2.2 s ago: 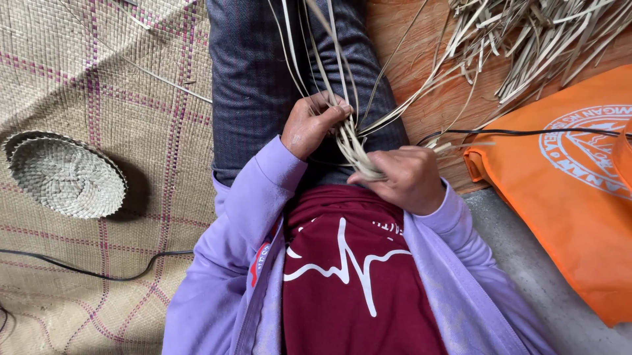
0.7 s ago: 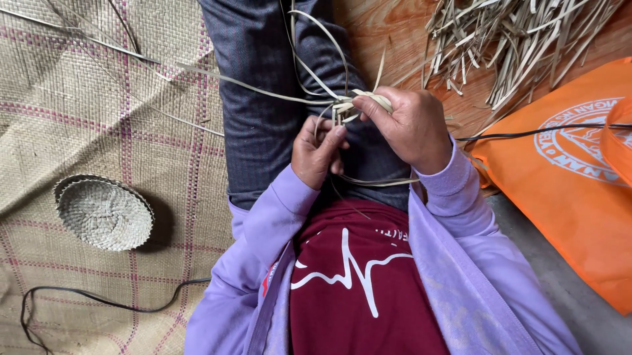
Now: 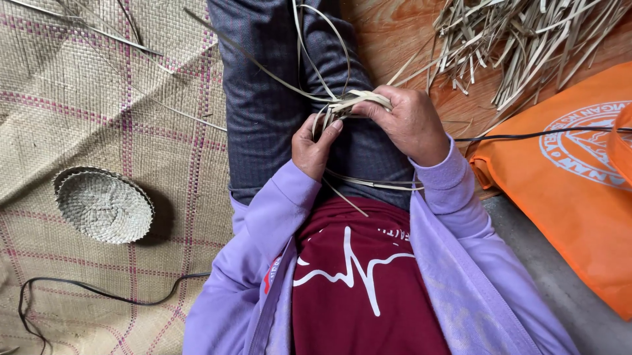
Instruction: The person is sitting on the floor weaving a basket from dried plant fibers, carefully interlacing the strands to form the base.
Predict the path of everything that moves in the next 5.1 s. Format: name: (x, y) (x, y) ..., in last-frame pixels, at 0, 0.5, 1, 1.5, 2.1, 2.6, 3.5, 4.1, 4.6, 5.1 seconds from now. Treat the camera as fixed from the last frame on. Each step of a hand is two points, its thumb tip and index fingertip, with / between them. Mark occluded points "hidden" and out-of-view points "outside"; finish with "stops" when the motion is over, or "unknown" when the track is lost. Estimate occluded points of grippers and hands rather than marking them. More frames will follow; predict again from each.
partly woven bundle of dried fiber strips: (342, 106) (343, 108) (347, 110) (344, 110) (349, 117) (348, 118) (355, 129) (367, 139) (383, 125) (385, 131)
left hand: (343, 122)/(338, 119) (338, 123)/(338, 125) (340, 125)/(343, 118) (340, 122)/(335, 125) (334, 118)/(339, 131) (335, 124)/(341, 124) (342, 131)/(347, 122) (350, 141)/(359, 136) (310, 154)/(309, 152) (356, 161)/(355, 140)
right hand: (357, 104)/(365, 111) (362, 105)/(369, 109) (362, 107)/(372, 108) (362, 120)/(377, 118) (377, 121)/(384, 118) (377, 124)/(381, 119) (363, 168)/(369, 170) (363, 144)/(359, 158) (386, 121)/(387, 130) (382, 139)/(375, 121)

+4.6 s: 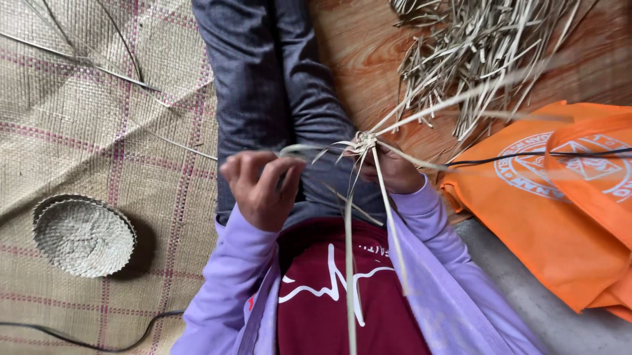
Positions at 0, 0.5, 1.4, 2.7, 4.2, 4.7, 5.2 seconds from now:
partly woven bundle of dried fiber strips: (363, 142) (365, 148) (339, 134) (307, 127) (326, 130) (327, 131) (334, 137)
left hand: (300, 162)/(300, 161) (341, 173)/(339, 155) (363, 151)/(358, 125) (157, 48)/(139, 34) (329, 130)/(324, 132) stops
right hand: (366, 139)/(367, 147) (364, 155)/(357, 140) (354, 154)/(340, 160) (316, 139)/(323, 138) (332, 142)/(340, 142) (334, 144)/(333, 131) (347, 163)/(352, 122)

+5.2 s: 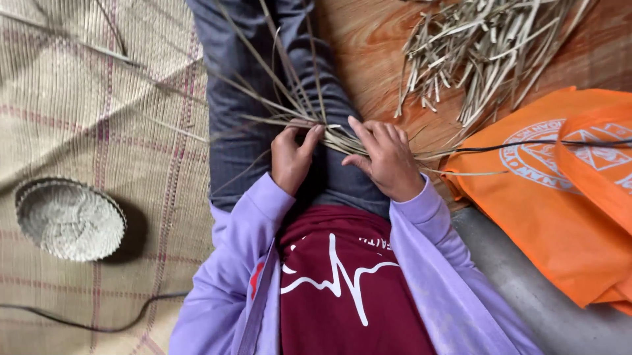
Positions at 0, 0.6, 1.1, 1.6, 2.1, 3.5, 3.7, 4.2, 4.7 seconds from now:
left hand: (323, 127)/(320, 130) (316, 137)/(318, 135) (315, 134)/(321, 137) (319, 141)/(312, 133) (280, 142)/(269, 144) (313, 137)/(312, 132) (319, 137)/(312, 135) (321, 137)/(319, 137) (319, 143)/(325, 141)
right hand: (342, 163)/(349, 118) (330, 134)/(330, 129) (336, 133)/(331, 129) (332, 141)/(332, 139) (332, 142)/(333, 137) (332, 138)/(327, 134) (333, 138)/(327, 134) (339, 136)/(333, 131) (335, 140)/(327, 137)

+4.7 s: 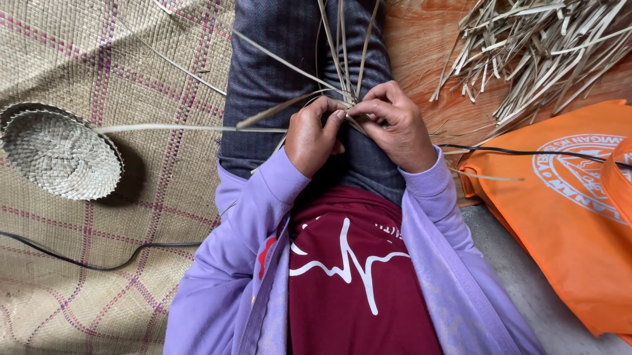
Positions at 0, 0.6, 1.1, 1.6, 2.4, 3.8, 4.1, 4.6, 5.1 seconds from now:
left hand: (340, 117)/(346, 115) (341, 118)/(344, 121) (342, 122)/(338, 122) (340, 112)/(334, 115) (342, 112)/(336, 116) (334, 119)/(336, 112) (332, 110)/(329, 112) (341, 114)/(337, 113) (339, 115)/(339, 114)
right hand: (358, 117)/(351, 112) (358, 112)/(353, 114) (354, 108)/(354, 104) (367, 102)/(351, 102) (352, 108)/(353, 104) (352, 107)/(351, 100) (351, 108)/(350, 102) stops

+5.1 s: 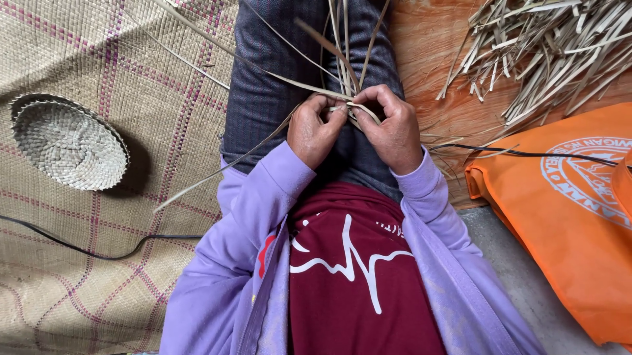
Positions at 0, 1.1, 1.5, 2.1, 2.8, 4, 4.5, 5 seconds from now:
partly woven bundle of dried fiber strips: (351, 106) (355, 107) (357, 108) (358, 112) (360, 113) (359, 115) (354, 114) (353, 114)
right hand: (354, 111)/(355, 103) (353, 121)/(353, 118) (352, 128)/(362, 119) (356, 94)/(352, 85) (361, 124)/(366, 119) (360, 129)/(366, 132) (363, 118)/(362, 114) (354, 117)/(357, 111)

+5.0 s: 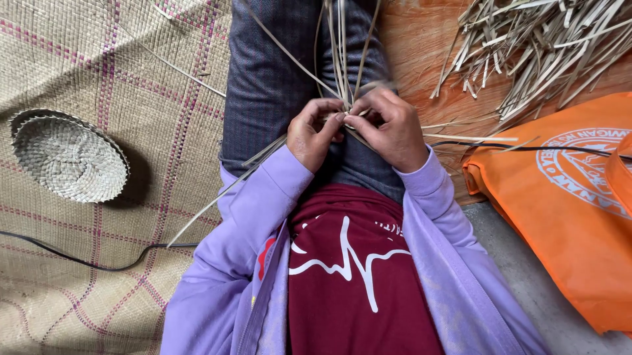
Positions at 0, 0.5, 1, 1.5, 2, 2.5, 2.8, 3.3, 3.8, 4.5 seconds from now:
partly woven bundle of dried fiber strips: (347, 114) (354, 115) (355, 113) (351, 111) (343, 114) (341, 112) (334, 111) (341, 117) (346, 118) (337, 122)
left hand: (341, 114)/(341, 107) (351, 116)/(348, 114) (350, 115)/(347, 116) (348, 115)/(345, 114) (328, 118)/(336, 114) (337, 117)/(336, 115) (335, 116)/(327, 109) (329, 120)/(336, 112) (338, 117)/(337, 120) (323, 125)/(322, 124)
right hand: (347, 118)/(350, 112) (358, 113)/(361, 110) (371, 108)/(372, 103) (343, 120)/(353, 99) (349, 115)/(349, 106) (342, 116)/(343, 104) (337, 117)/(335, 110) (342, 120)/(343, 107) (347, 119)/(351, 118) (342, 118)/(335, 109)

